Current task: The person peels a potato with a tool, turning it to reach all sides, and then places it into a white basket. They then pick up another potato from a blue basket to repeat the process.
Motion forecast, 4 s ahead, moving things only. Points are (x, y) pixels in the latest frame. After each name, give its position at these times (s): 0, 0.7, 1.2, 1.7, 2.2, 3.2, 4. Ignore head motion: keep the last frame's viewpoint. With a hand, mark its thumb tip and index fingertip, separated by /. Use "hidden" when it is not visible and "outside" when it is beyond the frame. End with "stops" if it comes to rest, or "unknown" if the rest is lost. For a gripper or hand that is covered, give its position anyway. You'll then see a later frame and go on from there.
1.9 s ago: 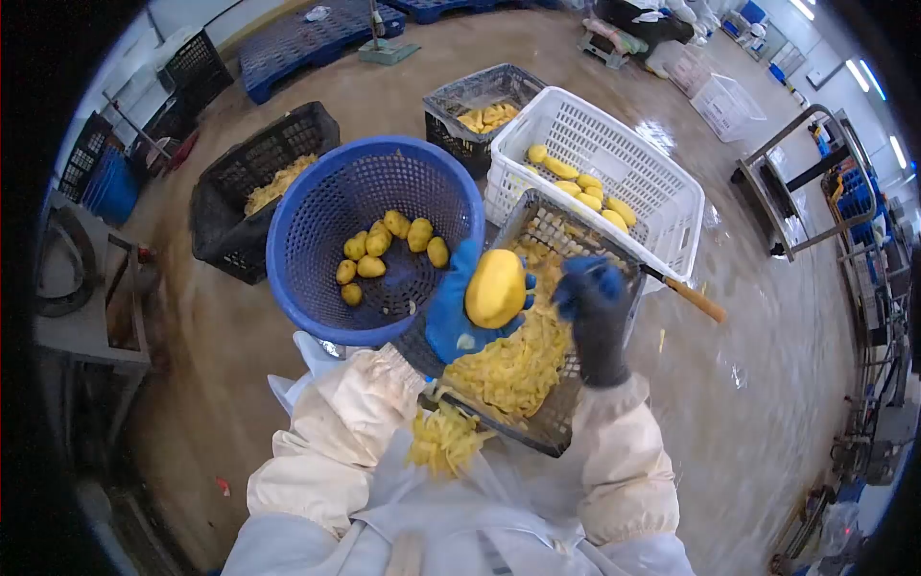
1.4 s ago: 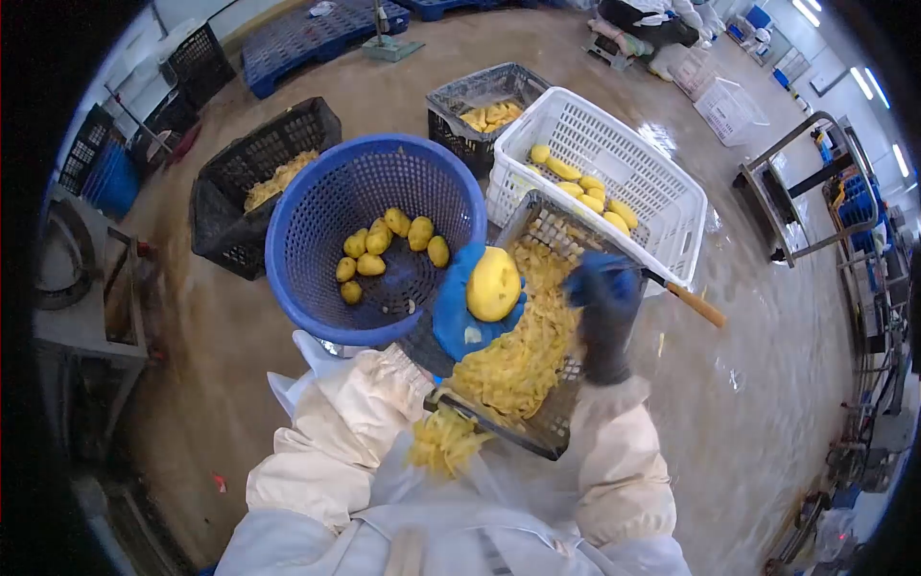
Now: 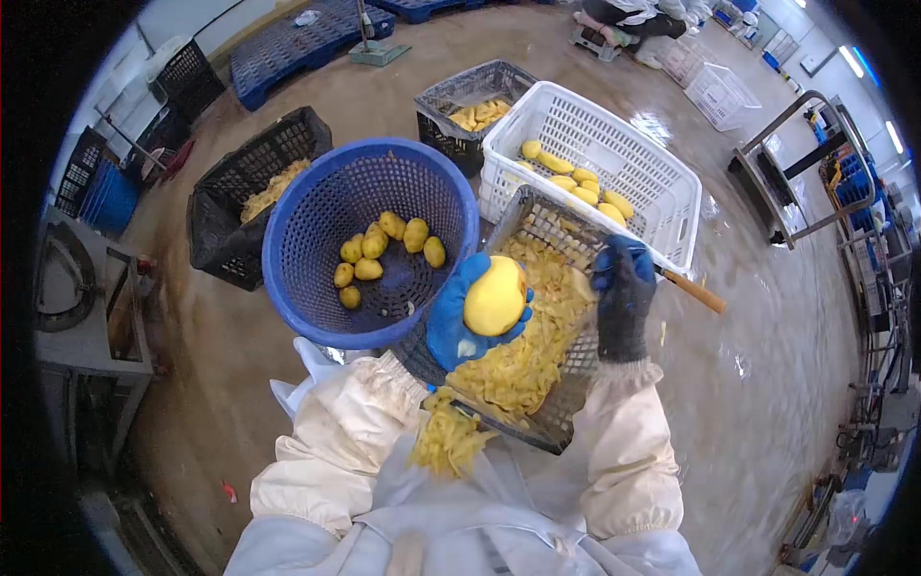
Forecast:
large oval yellow potato: (495, 295) (512, 300) (517, 315) (502, 298) (492, 295) (491, 273) (492, 282)
metal vegetable peeler: (600, 259) (567, 273) (550, 285) (531, 272) (579, 258) (508, 295) (500, 296)
left hand: (479, 259)/(517, 271) (521, 299)/(525, 261) (532, 340)/(527, 252) (480, 261)/(519, 272) (470, 260)/(509, 273) (463, 246)/(503, 255) (464, 248)/(507, 258)
right hand: (617, 246)/(608, 245) (585, 258)/(573, 258) (566, 276)/(562, 285) (556, 266)/(553, 272) (582, 253)/(578, 257) (526, 302)/(527, 296) (528, 287)/(521, 290)

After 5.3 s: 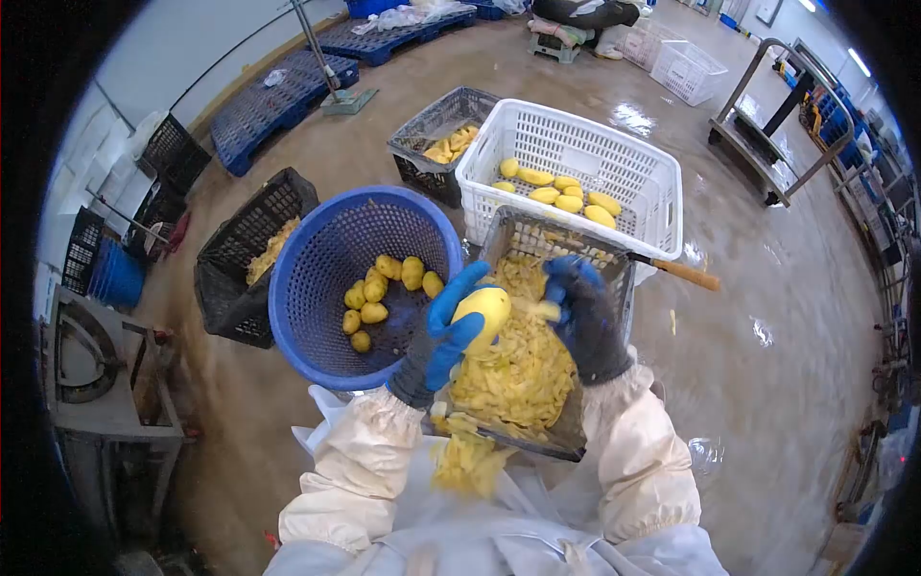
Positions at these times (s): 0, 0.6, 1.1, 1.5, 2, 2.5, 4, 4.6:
large oval yellow potato: (481, 315) (475, 320) (481, 324) (482, 327) (466, 296) (477, 311) (478, 315) (451, 292)
metal vegetable peeler: (553, 279) (485, 322) (562, 253) (547, 272) (487, 287) (545, 267) (563, 254) (529, 265)
left hand: (474, 319)/(483, 272) (454, 290)/(495, 298) (464, 293)/(506, 308) (464, 300)/(505, 306) (447, 275)/(473, 275) (458, 282)/(491, 286) (457, 286)/(503, 281) (427, 272)/(468, 272)
right hand: (564, 266)/(552, 270) (497, 317)/(496, 313) (571, 250)/(565, 254) (550, 261)/(546, 266) (509, 290)/(509, 288) (552, 262)/(549, 265) (578, 250)/(570, 253) (536, 269)/(533, 267)

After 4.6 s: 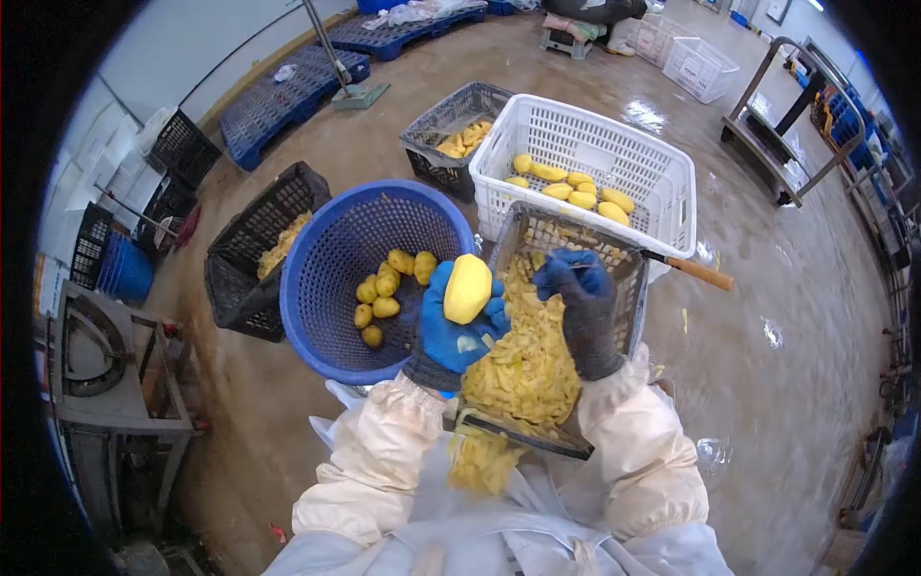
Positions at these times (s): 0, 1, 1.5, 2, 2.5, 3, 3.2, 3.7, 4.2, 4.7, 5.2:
large oval yellow potato: (466, 288) (492, 311) (521, 320) (575, 225) hidden hidden hidden hidden hidden hidden hidden
elongated yellow potato: (445, 280) (445, 280) (445, 280) (445, 280) (445, 280) (445, 280) (441, 275) (431, 262) (492, 311) (485, 307) (491, 315)
metal vegetable peeler: (545, 262) (581, 250) (568, 278) (573, 284) (574, 282) (521, 287) (524, 287) (515, 288) (477, 364) (473, 356) (481, 348)
left hand: (443, 267)/(483, 268) (473, 281)/(512, 291) (542, 348)/(522, 268) (572, 214)/(570, 211) (405, 229)/(411, 230) (438, 301)/(434, 299) (458, 292)/(453, 292) (429, 255)/(435, 254) (475, 281)/(510, 286) (467, 279)/(511, 281) (474, 294)/(510, 293)
right hand: (553, 266)/(550, 264) (589, 249)/(586, 248) (572, 288)/(567, 293) (594, 274)/(583, 281) (590, 269)/(582, 272) (533, 270)/(532, 280) (535, 269)/(533, 278) (533, 272)/(529, 281) (491, 363)/(495, 352) (486, 364)/(488, 348) (496, 344)/(501, 331)

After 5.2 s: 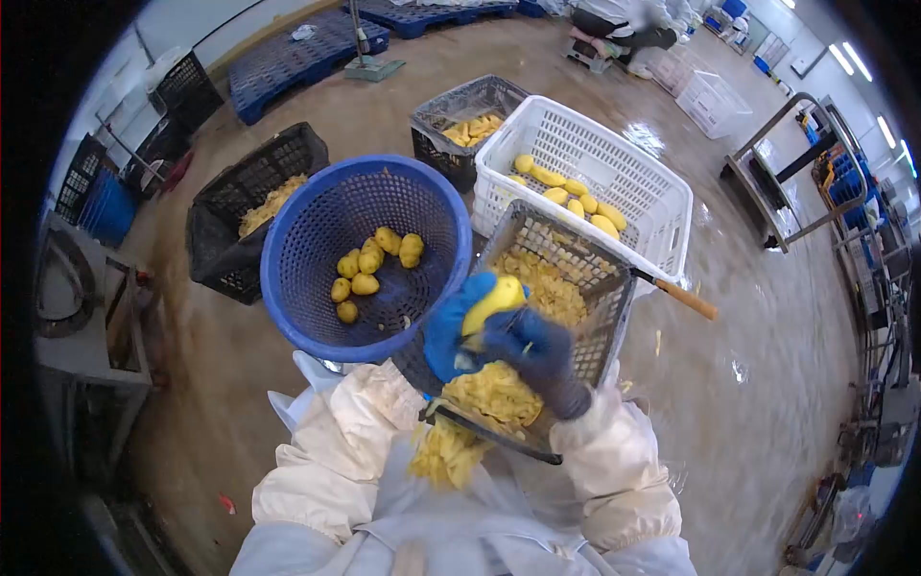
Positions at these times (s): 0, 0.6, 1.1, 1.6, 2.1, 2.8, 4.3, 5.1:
elongated yellow potato: (494, 307) (498, 308) (497, 308) (490, 302) (490, 303) (500, 327) (492, 309) (491, 310)
metal vegetable peeler: (476, 338) (567, 289) (553, 298) (517, 309) (495, 317) (540, 300) (481, 331) (479, 339)
left hand: (476, 283)/(510, 288) (478, 269)/(518, 282) (480, 274)/(520, 284) (472, 274)/(508, 284) (474, 271)/(512, 280) (498, 300)/(527, 306) (469, 285)/(490, 278) (484, 299)/(509, 295)
right hand: (492, 337)/(499, 325) (578, 276)/(574, 280) (561, 289)/(556, 290) (537, 301)/(536, 304) (518, 320)/(518, 316) (560, 283)/(554, 286) (509, 321)/(509, 320) (496, 339)/(501, 330)

